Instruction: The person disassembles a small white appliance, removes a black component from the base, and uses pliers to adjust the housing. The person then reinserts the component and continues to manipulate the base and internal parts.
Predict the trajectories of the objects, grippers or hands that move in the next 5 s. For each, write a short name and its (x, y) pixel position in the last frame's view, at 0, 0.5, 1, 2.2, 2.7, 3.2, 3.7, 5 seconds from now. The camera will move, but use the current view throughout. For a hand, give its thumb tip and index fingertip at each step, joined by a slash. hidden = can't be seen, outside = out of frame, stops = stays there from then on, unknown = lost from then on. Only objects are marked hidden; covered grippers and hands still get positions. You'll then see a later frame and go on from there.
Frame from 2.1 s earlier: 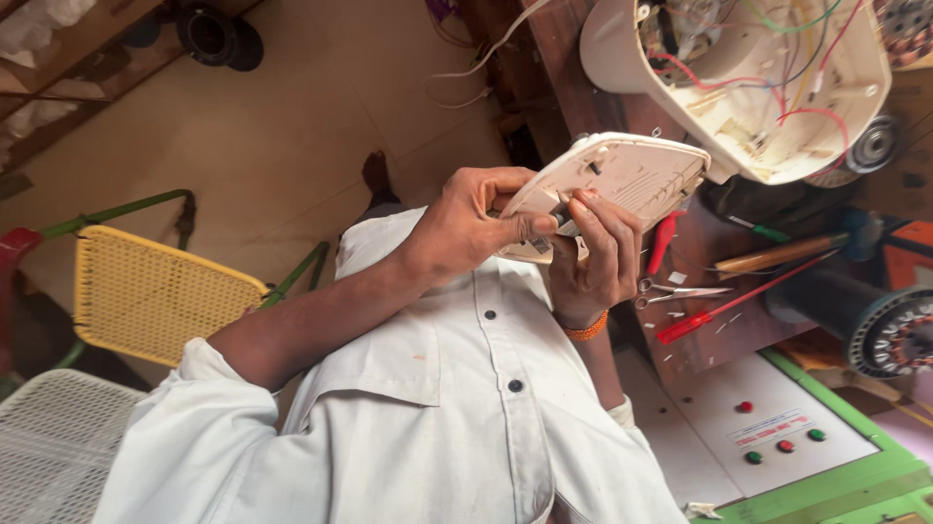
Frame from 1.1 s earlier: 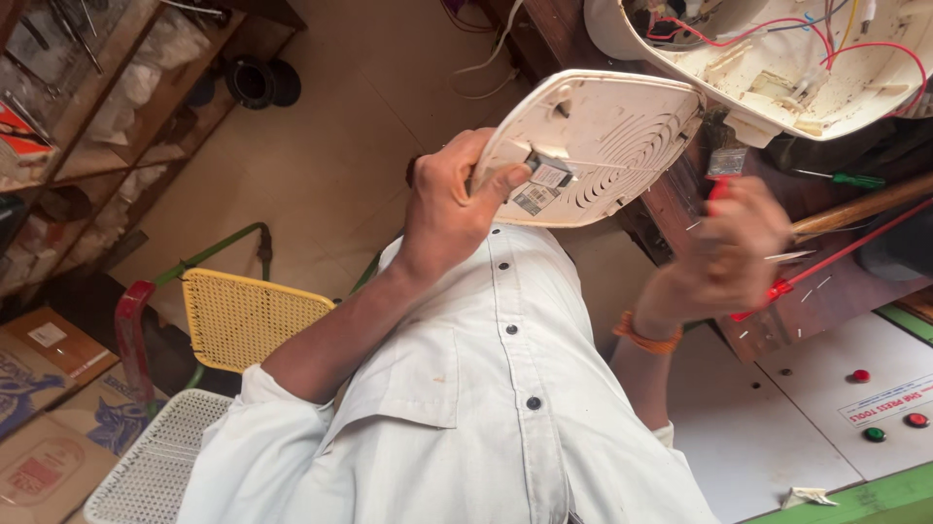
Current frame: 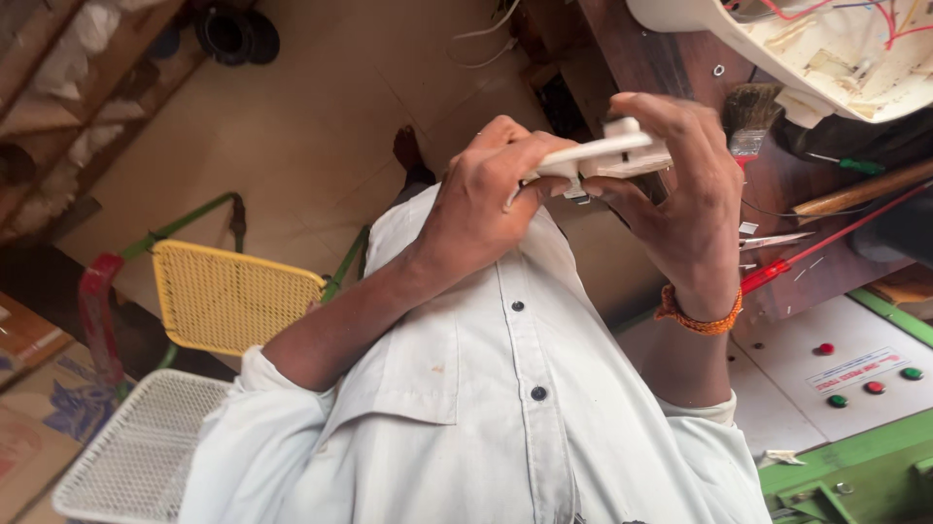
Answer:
white vented plastic base plate: (605, 157) (626, 120) (641, 150) (603, 87) (619, 78) (627, 69) (638, 32) (602, 79)
small black switch component: (577, 195) (531, 127) (513, 163) (484, 92) (487, 120) (483, 86) (490, 37) (473, 121)
left hand: (558, 187)/(574, 153) (506, 122)/(516, 100) (526, 194)/(506, 109) (488, 146)/outside (507, 144)/(509, 106) (489, 114)/(494, 66) (532, 109)/(537, 19) (473, 146)/(484, 113)
right hand: (587, 188)/(629, 113) (781, 187)/(793, 125) (756, 172)/(781, 140) (747, 102)/(752, 62) (771, 91)/(776, 52) (771, 99)/(780, 59) (804, 72)/(817, 22) (770, 65)/(791, 21)

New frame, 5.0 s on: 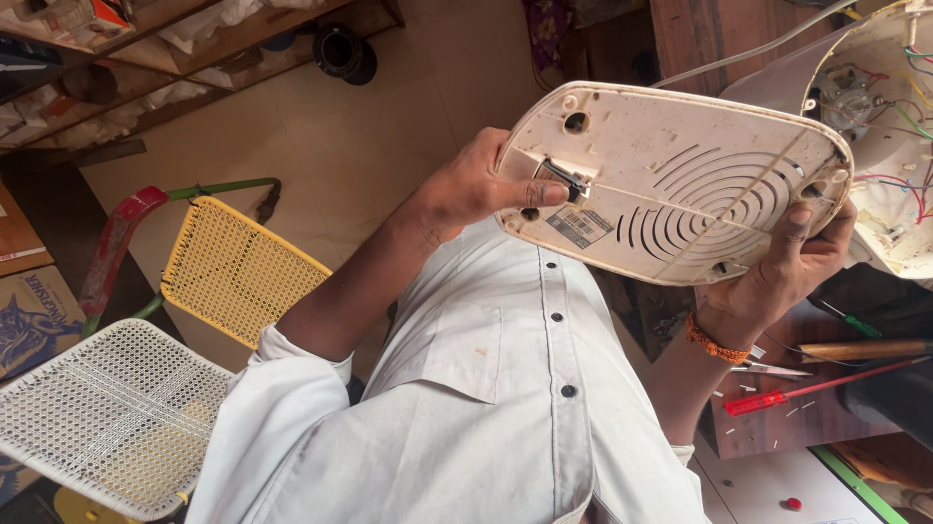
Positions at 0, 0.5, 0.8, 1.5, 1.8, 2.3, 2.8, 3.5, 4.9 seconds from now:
white vented plastic base plate: (671, 183) (668, 149) (688, 153) (684, 137) (682, 142) (686, 141) (697, 137) (667, 144) (679, 186)
small black switch component: (561, 180) (576, 144) (571, 143) (589, 134) (603, 141) (608, 135) (616, 122) (534, 124) (521, 164)
left hand: (560, 198)/(568, 179) (561, 180)/(560, 100) (561, 178)/(542, 93) (548, 150)/(546, 98) (559, 158)/(565, 103) (560, 147)/(571, 100) (561, 141)/(576, 92) (543, 143)/(525, 30) (521, 192)/(537, 122)
right hand: (800, 214)/(818, 189) (800, 191)/(805, 159) (823, 221)/(855, 183) (811, 203)/(833, 168) (801, 194)/(809, 163) (803, 192)/(805, 165) (818, 192)/(826, 162) (813, 202)/(842, 173) (754, 271)/(894, 253)

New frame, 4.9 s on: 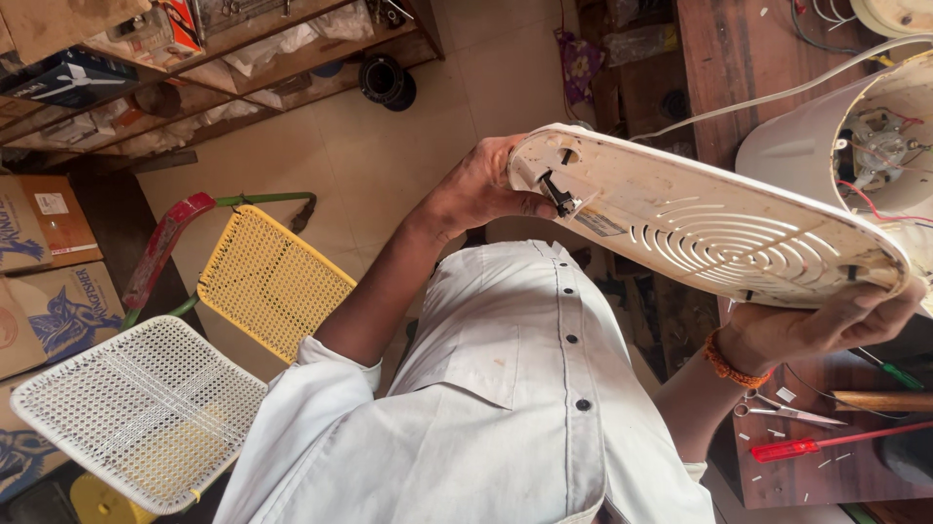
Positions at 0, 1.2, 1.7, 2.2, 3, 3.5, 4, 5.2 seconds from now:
white vented plastic base plate: (703, 221) (714, 232) (726, 229) (736, 262) (665, 213) (691, 217) (682, 176) (703, 251)
small black switch component: (555, 194) (568, 202) (631, 248) hidden hidden (546, 225) (555, 207) (558, 277)
left hand: (555, 218)/(572, 156) (569, 226)/(560, 177) (626, 264)/(608, 211) (650, 284)/(661, 266) (510, 227)/(512, 228) (547, 234)/(533, 186) (557, 225)/(542, 180) (556, 298)/(559, 259)
right hand: (774, 306)/(912, 297) (887, 337)/outside (734, 230)/(863, 235) (826, 250)/(811, 197) (766, 311)/(791, 233) (800, 192)/(879, 194) (821, 209)/(817, 161) (871, 280)/(866, 238)

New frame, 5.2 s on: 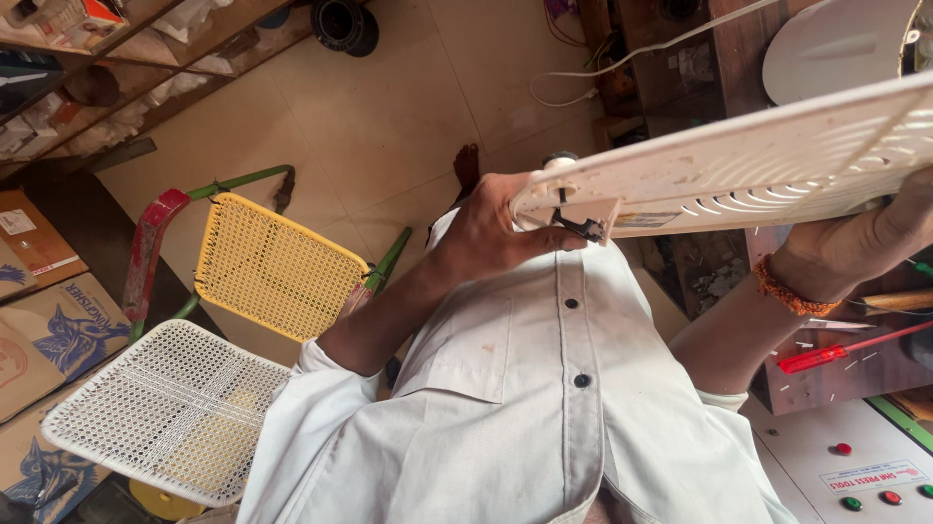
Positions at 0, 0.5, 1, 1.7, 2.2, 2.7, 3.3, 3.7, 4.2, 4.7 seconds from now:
white vented plastic base plate: (736, 172) (755, 216) (781, 152) (765, 132) (775, 124) (745, 139) (623, 117) (624, 78) outside outside
small black switch component: (577, 227) (616, 268) (610, 232) (608, 209) (612, 205) (569, 196) (541, 173) (534, 132) (586, 104) (586, 100)
left hand: (579, 252)/(575, 205) (613, 285)/(630, 239) (611, 252)/(599, 211) (618, 230)/(607, 199) (622, 225)/(606, 192) (568, 216)/(583, 176) (538, 198)/(549, 146) (528, 160)/(536, 114) (584, 134)/(595, 96) (596, 113)/(609, 81)
right hand: (927, 177)/(919, 127) outside/(924, 169) outside outside/(917, 91) outside outside (774, 47)/(766, 35) (780, 99)/(776, 97) (596, 116)/(619, 86) (587, 119)/(615, 97)

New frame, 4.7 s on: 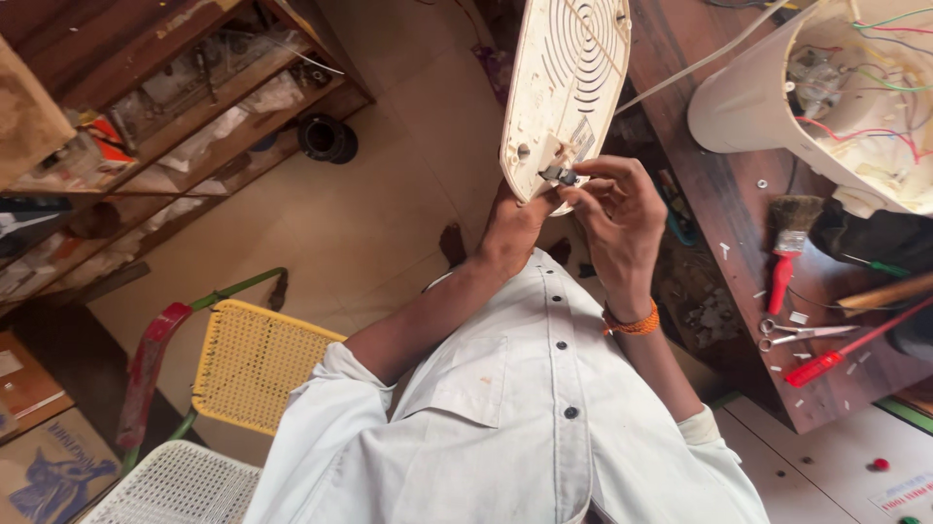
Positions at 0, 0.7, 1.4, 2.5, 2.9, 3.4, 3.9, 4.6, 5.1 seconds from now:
white vented plastic base plate: (566, 84) (529, 94) (592, 133) (310, 195) (294, 190) (353, 115) outside outside outside
small black switch component: (560, 175) (706, 281) hidden hidden hidden hidden hidden hidden hidden
white appliance housing with motor and wires: (831, 99) (831, 99) (831, 99) (831, 99) (831, 99) (831, 99) (831, 99) (831, 99) (822, 132)
left hand: (569, 184)/(574, 158) (470, 210)/(491, 159) (555, 234)/(560, 202) (329, 219)/(323, 196) (315, 213)/(309, 194) (358, 148)/(354, 129) (372, 20)/(369, 9) outside (451, 13)/outside
right hand: (563, 190)/(583, 170) (725, 263)/(725, 259) (690, 190)/(681, 184) (537, 201)/(531, 197) (541, 200)/(542, 196) (539, 142)/(537, 144) outside (657, 177)/(644, 185) outside/(920, 151)

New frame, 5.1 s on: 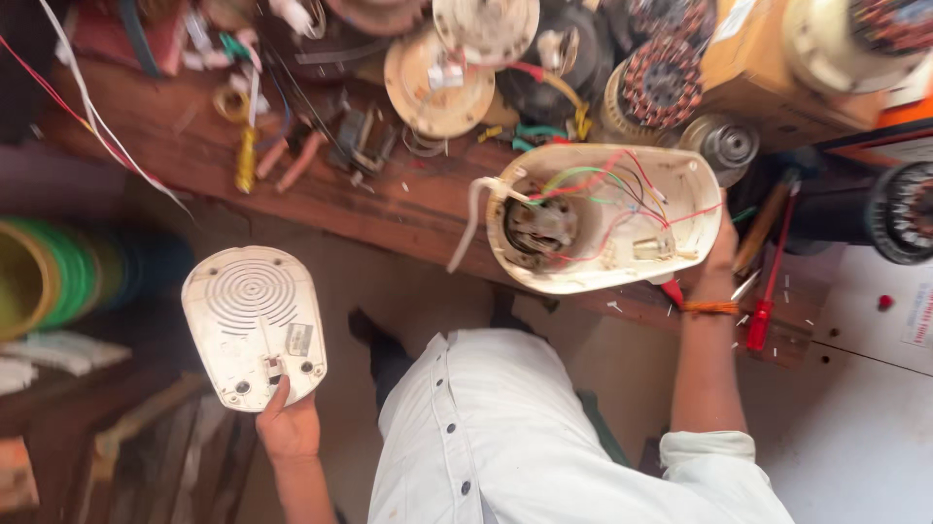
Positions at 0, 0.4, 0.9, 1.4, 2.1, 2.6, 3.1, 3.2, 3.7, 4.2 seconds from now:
white vented plastic base plate: (255, 327) (331, 404) (352, 399) (362, 393) (347, 429) (293, 402) (273, 458) (262, 449) (343, 409) (342, 422)
white appliance housing with motor and wires: (605, 218) (560, 236) (504, 264) (583, 246) stops
red-handled pliers: (568, 153) (568, 153) (568, 153) (562, 158) (675, 174) (763, 269) (780, 305) (818, 308) (523, 429) outside
left hand: (288, 366)/(267, 337) (349, 444)/(328, 418) (374, 453)/(349, 424) (391, 458)/(359, 429) (390, 480)/(357, 448) (332, 481)/(306, 422) outside/(302, 475) outside/(293, 473) (350, 471)/(389, 431) (337, 499)/(373, 486)
right hand: (718, 173)/(681, 168) (641, 223)/(622, 225) (522, 268)/(511, 271) (570, 166)/(576, 147) (675, 204)/(689, 162) (822, 270)/(808, 222) (853, 313)/(855, 269) (885, 323)/(895, 281) (536, 443)/(502, 419) outside

